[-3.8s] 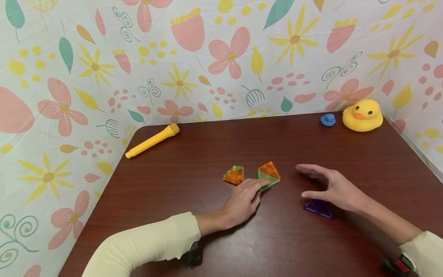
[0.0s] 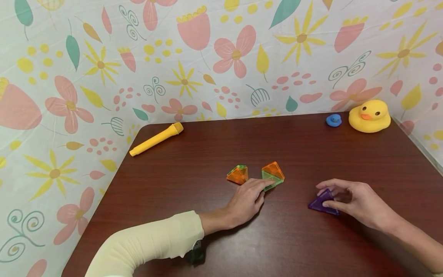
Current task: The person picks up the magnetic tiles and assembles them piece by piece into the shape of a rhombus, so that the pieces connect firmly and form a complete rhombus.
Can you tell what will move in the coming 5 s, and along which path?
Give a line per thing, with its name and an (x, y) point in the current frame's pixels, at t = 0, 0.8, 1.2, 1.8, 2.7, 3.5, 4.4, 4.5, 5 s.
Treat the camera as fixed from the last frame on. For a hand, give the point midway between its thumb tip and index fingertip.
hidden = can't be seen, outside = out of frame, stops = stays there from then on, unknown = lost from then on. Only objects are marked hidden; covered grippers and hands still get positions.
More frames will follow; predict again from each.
purple triangular magnetic tile: (323, 202) (321, 205) (319, 206) (309, 205) (274, 186) stops
right hand: (327, 197) (327, 202) (327, 204) (318, 204) (284, 186) (281, 184) (282, 180) stops

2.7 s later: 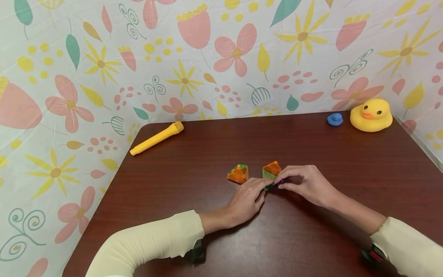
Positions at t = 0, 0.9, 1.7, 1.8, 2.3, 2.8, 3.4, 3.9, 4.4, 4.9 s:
right hand: (285, 186) (281, 183) (283, 180) (283, 179) (284, 178) (284, 177) stops

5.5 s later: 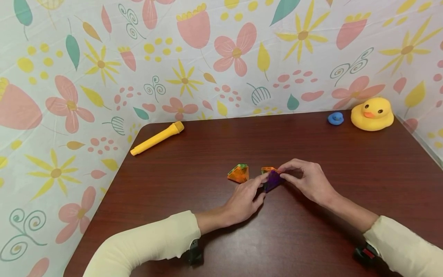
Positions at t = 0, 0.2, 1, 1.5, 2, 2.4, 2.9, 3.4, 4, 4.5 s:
left hand: (275, 184) (273, 184) (253, 171) (241, 165) (245, 172) (247, 173) (246, 174) (246, 174) (248, 175) (252, 176)
right hand: (286, 175) (287, 176) (282, 176) (279, 175) stops

